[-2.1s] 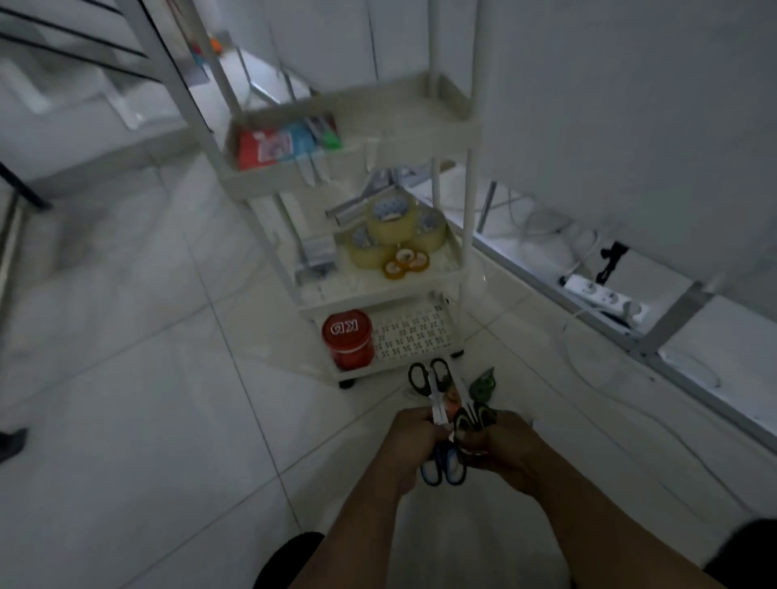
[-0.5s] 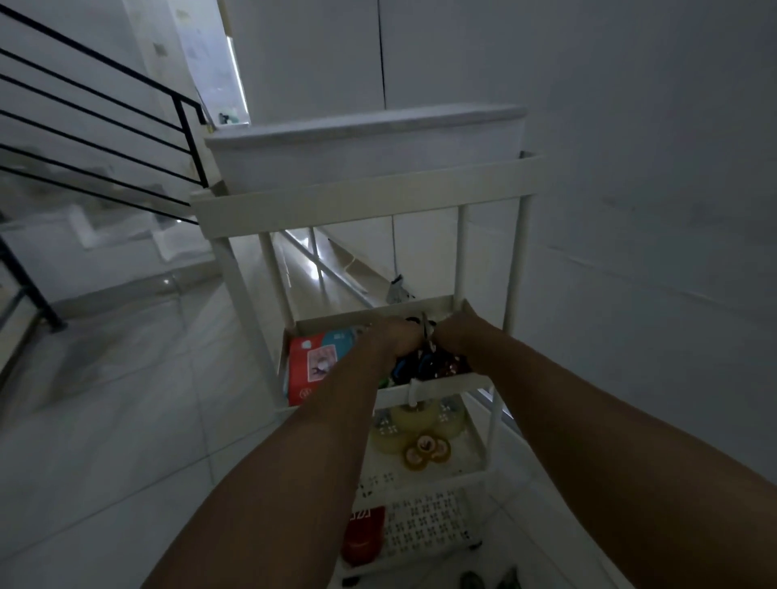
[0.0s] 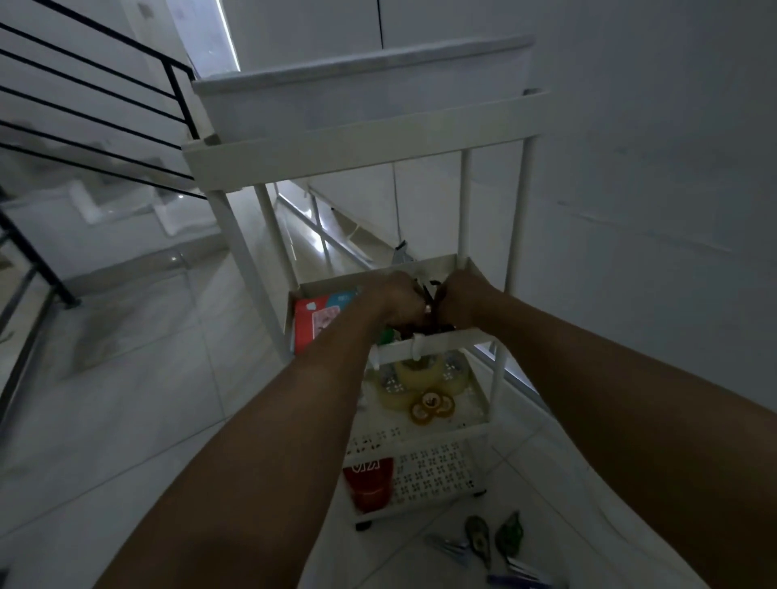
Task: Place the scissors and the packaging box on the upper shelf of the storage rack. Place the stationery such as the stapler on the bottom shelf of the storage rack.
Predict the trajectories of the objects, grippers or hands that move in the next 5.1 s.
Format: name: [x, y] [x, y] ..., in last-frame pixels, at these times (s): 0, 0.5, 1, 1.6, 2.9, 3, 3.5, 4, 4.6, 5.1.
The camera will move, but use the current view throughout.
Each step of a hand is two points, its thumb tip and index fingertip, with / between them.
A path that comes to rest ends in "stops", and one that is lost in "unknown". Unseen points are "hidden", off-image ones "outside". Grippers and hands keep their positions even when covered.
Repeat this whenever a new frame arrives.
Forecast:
large blue stapler: [520, 582] [520, 582] [520, 582] [520, 582] [530, 555] [529, 555] outside outside [456, 512] [442, 473]
small white stapler: outside outside outside outside hidden hidden outside outside [444, 528] hidden
small light-blue and chrome stapler: [447, 546] [447, 546] [447, 546] [447, 546] [464, 571] [466, 575] [462, 566] [453, 545] [437, 483] [429, 460]
left hand: [428, 320]/[422, 313] [460, 294]/[464, 300] [523, 475]/[519, 479] outside outside/[451, 572] outside/[453, 576] [457, 583]/[452, 574] [451, 562]/[462, 565] [437, 487]/[447, 487] [423, 461]/[430, 460]
right hand: [435, 313]/[446, 319] [475, 310]/[470, 313] [534, 490]/[534, 490] outside [480, 564]/[520, 539] [485, 576]/[519, 541] outside/[505, 553] [470, 577]/[487, 539] [444, 473]/[441, 476] [439, 448]/[437, 452]

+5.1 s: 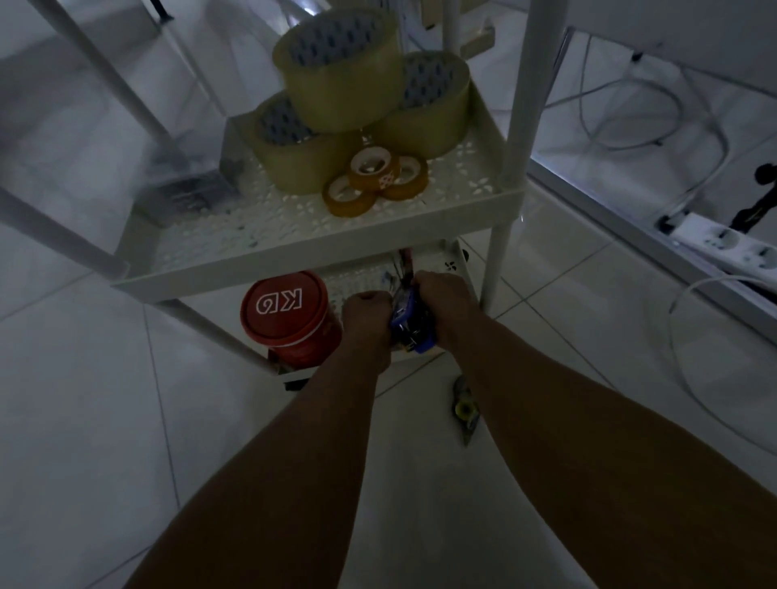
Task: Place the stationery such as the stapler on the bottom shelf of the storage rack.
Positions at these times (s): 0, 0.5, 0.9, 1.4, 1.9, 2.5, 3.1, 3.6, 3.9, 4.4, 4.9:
white rolling storage rack: [328, 219] [328, 219] [328, 219] [328, 219] [328, 219] [328, 219] [328, 219] [328, 219] [328, 219] [328, 219] outside
large blue stapler: [412, 321] [413, 300] [404, 294] [412, 316] stops
small light-blue and chrome stapler: [392, 302] [386, 274] [372, 287] stops
small chrome stapler: hidden [416, 255] [431, 278] [451, 310] [451, 310] [451, 310] [451, 310] [451, 310] [451, 310] hidden hidden
yellow-grey correction tape: [465, 407] [465, 407] [465, 407] [465, 407] [461, 407] [402, 337] [388, 331] stops
green correction tape: [513, 415] [513, 415] [513, 415] [513, 415] [494, 427] [433, 343] [426, 275] stops
left hand: [384, 303]/[395, 302] [404, 305]/[405, 283] [399, 320]/[399, 297] [444, 394]/[445, 366] [477, 438]/[452, 385] [425, 347]/[413, 310] [320, 400]/[328, 399] [243, 374]/[238, 352] unknown
right hand: [411, 282]/[408, 289] [426, 272]/[423, 250] [400, 297]/[403, 264] [468, 362]/[460, 354] [486, 431]/[506, 393] [413, 314]/[434, 335] [477, 349]/[483, 347] [510, 297]/[487, 282] [574, 129]/[548, 135] unknown

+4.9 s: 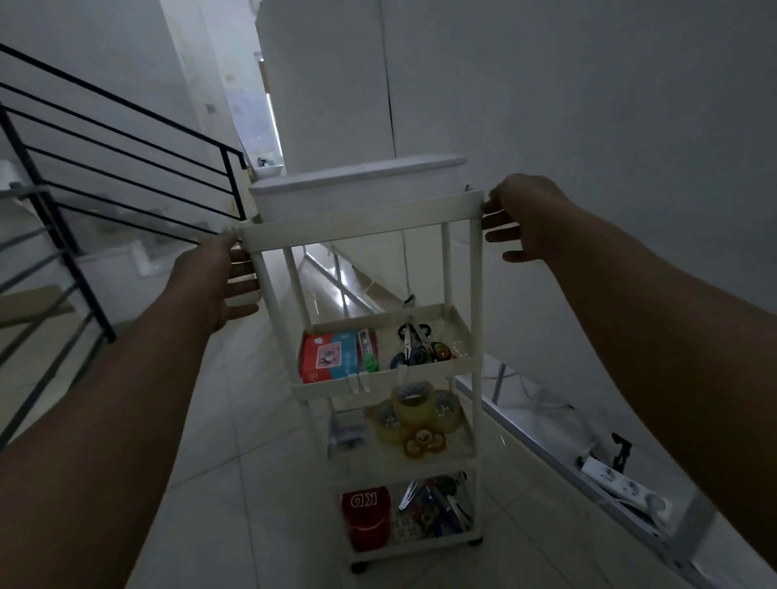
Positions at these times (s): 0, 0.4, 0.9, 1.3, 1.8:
white rolling storage rack: [382, 352] [378, 360] [391, 381] [438, 387] [480, 407]
left hand: [238, 228]/[260, 250] [250, 208]/[270, 227] [260, 201]/[276, 215] [301, 190]/[315, 193] [355, 178]/[364, 182]
right hand: [495, 195]/[475, 215] [469, 164]/[471, 192] [470, 167]/[472, 175] [508, 168]/[502, 175] [523, 222]/[488, 210]

